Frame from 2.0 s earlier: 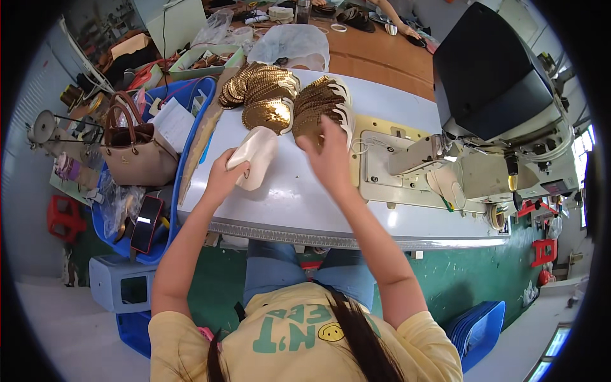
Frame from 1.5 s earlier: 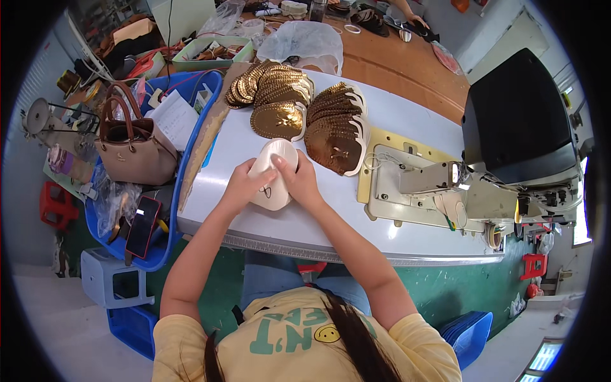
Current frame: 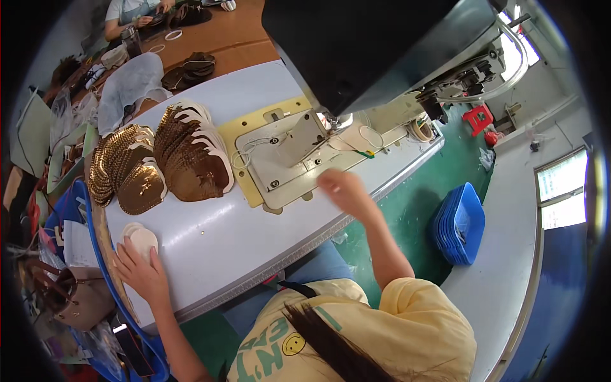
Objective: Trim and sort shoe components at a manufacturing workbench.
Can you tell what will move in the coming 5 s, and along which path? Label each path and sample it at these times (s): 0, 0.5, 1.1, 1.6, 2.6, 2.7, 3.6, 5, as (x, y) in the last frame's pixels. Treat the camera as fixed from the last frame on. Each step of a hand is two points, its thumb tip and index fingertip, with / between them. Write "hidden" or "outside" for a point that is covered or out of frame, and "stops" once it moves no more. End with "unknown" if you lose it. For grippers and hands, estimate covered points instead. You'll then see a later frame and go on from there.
stack of cream shoe pieces: (140, 244) (132, 254) stops
thread snips: (364, 153) (352, 154) (314, 207) (253, 242) (269, 273) (263, 279) (311, 271) (304, 196)
cream shoe lining pieces: hidden (156, 257) (237, 251) (249, 263) (267, 269) (265, 270) (257, 248) (196, 302)
left hand: (147, 249)/(123, 236) (148, 255)/(138, 255) (219, 244)/(220, 244) (235, 248)/(237, 250) (240, 255)/(252, 244) (244, 253)/(253, 242) (233, 246)/(239, 248) (164, 308)/(167, 274)
right hand: (319, 185)/(319, 181) (355, 159)/(363, 159) (318, 209)/(307, 203) (253, 243)/(250, 225) (265, 261)/(260, 256) (266, 263)/(258, 260) (291, 258)/(281, 248) (296, 195)/(296, 205)

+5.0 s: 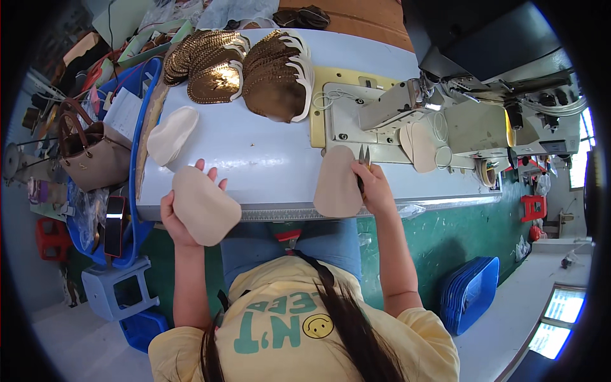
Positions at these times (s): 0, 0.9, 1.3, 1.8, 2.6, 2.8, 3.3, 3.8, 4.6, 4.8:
thread snips: (364, 161) (314, 191) (312, 202) (298, 192) (301, 193) (300, 199) (301, 209) (311, 214) (303, 279) (295, 282)
cream shoe lining pieces: (205, 205) (285, 209) (282, 201) (285, 216) (289, 226) (286, 222) (292, 234) (295, 239) (252, 188) (238, 170)
clear plastic film: hidden hidden hidden hidden hidden hidden hidden hidden (268, 243) (272, 283)
left hand: (171, 193)/(195, 165) (279, 191)/(281, 192) (278, 192)/(278, 179) (279, 199)/(285, 194) (281, 207)/(285, 202) (278, 205)/(281, 199) (285, 220)/(287, 213) (291, 224)/(294, 213) (240, 153)/(243, 162) (229, 139)/(227, 140)
right hand: (355, 160)/(350, 170) (292, 195)/(292, 182) (291, 199)/(301, 178) (289, 196)/(298, 176) (294, 194)/(303, 174) (293, 203)/(301, 185) (292, 211)/(301, 194) (290, 219)/(303, 212) (294, 273)/(288, 269) (293, 285)/(286, 277)

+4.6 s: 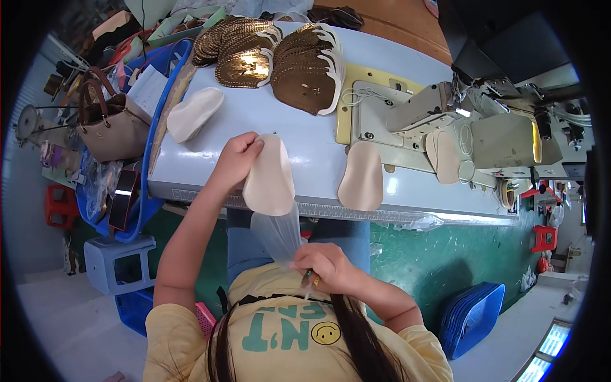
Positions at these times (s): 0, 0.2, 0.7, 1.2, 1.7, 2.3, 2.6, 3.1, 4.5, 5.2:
thread snips: (309, 278) (300, 281) (297, 252) (329, 194) (340, 186) (325, 190) (353, 191) (341, 225) (384, 254) (366, 245)
cream shoe lining pieces: (269, 176) (255, 155) (265, 155) stops
cream shoe lining pieces: hidden hidden hidden (290, 167) (294, 199) (306, 212) (319, 215) (315, 218) (287, 197) (303, 199)
clear plastic film: (278, 236) (276, 279) hidden hidden hidden hidden hidden hidden hidden hidden
clear plastic film: hidden hidden hidden hidden hidden hidden hidden hidden (378, 253) (375, 270)
left hand: (261, 141)/(263, 151) (251, 125)/(249, 127) (209, 119)/(202, 111) (286, 191)/(285, 167) (290, 188)/(288, 183) (306, 201)/(305, 197) (311, 206)/(310, 195) (308, 214)/(314, 202) (247, 182)/(259, 174) (262, 185)/(271, 174)
right hand: (301, 271)/(296, 265) (298, 284)/(292, 275) (295, 252)/(290, 240) (303, 176)/(300, 168) (323, 189)/(332, 165) (317, 188)/(328, 165) (324, 192)/(341, 181) (315, 212)/(329, 211) (370, 250)/(370, 240) (457, 267)/(454, 269)

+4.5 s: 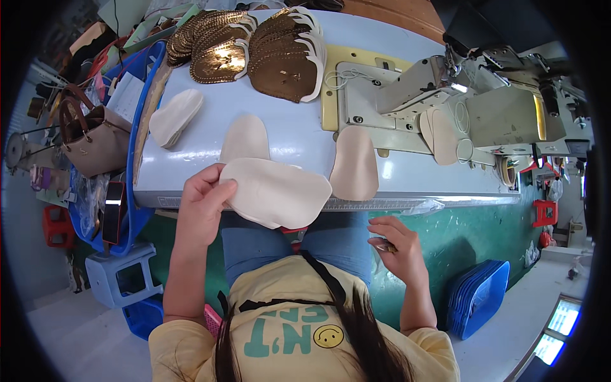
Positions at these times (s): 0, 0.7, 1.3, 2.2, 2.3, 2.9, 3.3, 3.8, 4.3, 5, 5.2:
thread snips: (385, 244) (364, 237) (336, 228) (322, 224) (323, 224) (408, 166) (382, 150) (321, 187) (316, 191) (316, 200) (308, 206)
cream shoe lining pieces: (275, 193) (291, 194) (290, 198) (305, 198) (306, 199) (230, 214) (248, 215) (295, 199) (295, 206) (296, 219) (291, 221)
tan shoe lining pieces: hidden hidden hidden hidden hidden (370, 180) (359, 168) stops
clear plastic film: (378, 244) (374, 266) (365, 309) (367, 292) (368, 292) (347, 288) stops
left hand: (231, 182)/(243, 171) (246, 183)/(255, 171) (289, 214)/(291, 196) (298, 204)/(298, 204) (298, 205)/(297, 204) (198, 187)/(231, 164) (223, 172)/(243, 179) (285, 180)/(285, 182) (287, 192)/(290, 184) (292, 204)/(291, 194) (293, 209)/(295, 199)
right hand: (370, 241)/(369, 230) (461, 250)/(458, 252) (296, 223)/(306, 189) (306, 212)/(306, 203) (307, 212)/(307, 203) (381, 165)/(378, 158) (367, 150)/(376, 135) (316, 193)/(324, 170) (310, 198)/(318, 177) (312, 209)/(317, 188) (310, 212)/(313, 192)

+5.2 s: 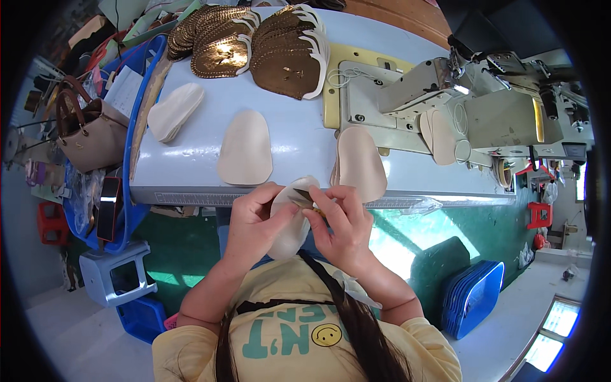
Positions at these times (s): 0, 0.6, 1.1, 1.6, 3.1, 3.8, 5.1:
thread snips: (309, 202) (333, 198) (312, 239) (474, 217) (453, 239) (349, 179) hidden
cream shoe lining pieces: (291, 218) (297, 216) (296, 241) (232, 189) (249, 148) stops
cream shoe lining pieces: hidden hidden hidden hidden (179, 107) (316, 198) (302, 162)
left hand: (293, 206)/(296, 196) (301, 210)/(303, 204) (293, 212)/(304, 212) (197, 165)/(211, 159) (169, 89)/(171, 83) (301, 189)/(309, 162) (253, 133)/(258, 141)
right hand: (311, 209)/(314, 189) (302, 210)/(320, 192) (295, 219)/(305, 218) (452, 210)/(456, 214) (448, 234)/(450, 232) (305, 181)/(327, 173) (463, 245)/(465, 245)

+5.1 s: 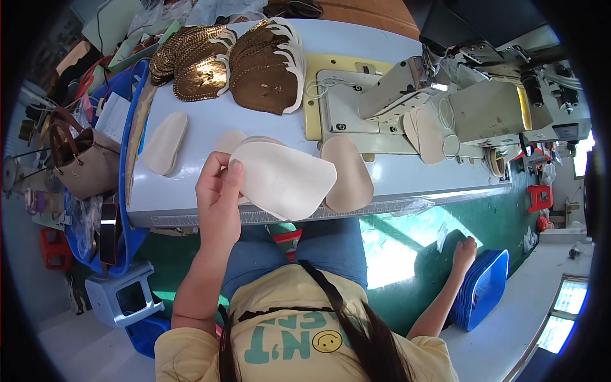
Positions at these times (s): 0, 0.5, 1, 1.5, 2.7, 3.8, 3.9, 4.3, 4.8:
thread snips: hidden (268, 245) (307, 240) (400, 171) (303, 203) (361, 244) (410, 240) (398, 240) (333, 188)
cream shoe lining pieces: (283, 180) (250, 200) (282, 211) (206, 241) (289, 214) (296, 221) (237, 193) (258, 195) (236, 169)
tan shoe lining pieces: hidden hidden hidden (352, 200) (335, 172) stops
clear plastic film: hidden hidden hidden hidden hidden (315, 240) (352, 255) hidden hidden
left hand: (233, 157)/(239, 163) (234, 216)/(238, 211) (283, 228)/(281, 216) (155, 226)/(179, 190) (286, 212)/(284, 205) (258, 201)/(269, 201) (193, 184)/(204, 176) (218, 181)/(231, 171) (181, 154)/(174, 145)
right hand: (461, 238)/(463, 238) (264, 238)/(264, 207) (290, 228)/(291, 211) (380, 176)/(371, 172) (297, 207)/(304, 185) (322, 235)/(340, 234) (374, 236)/(386, 234) (365, 232)/(374, 216) (312, 189)/(314, 190)

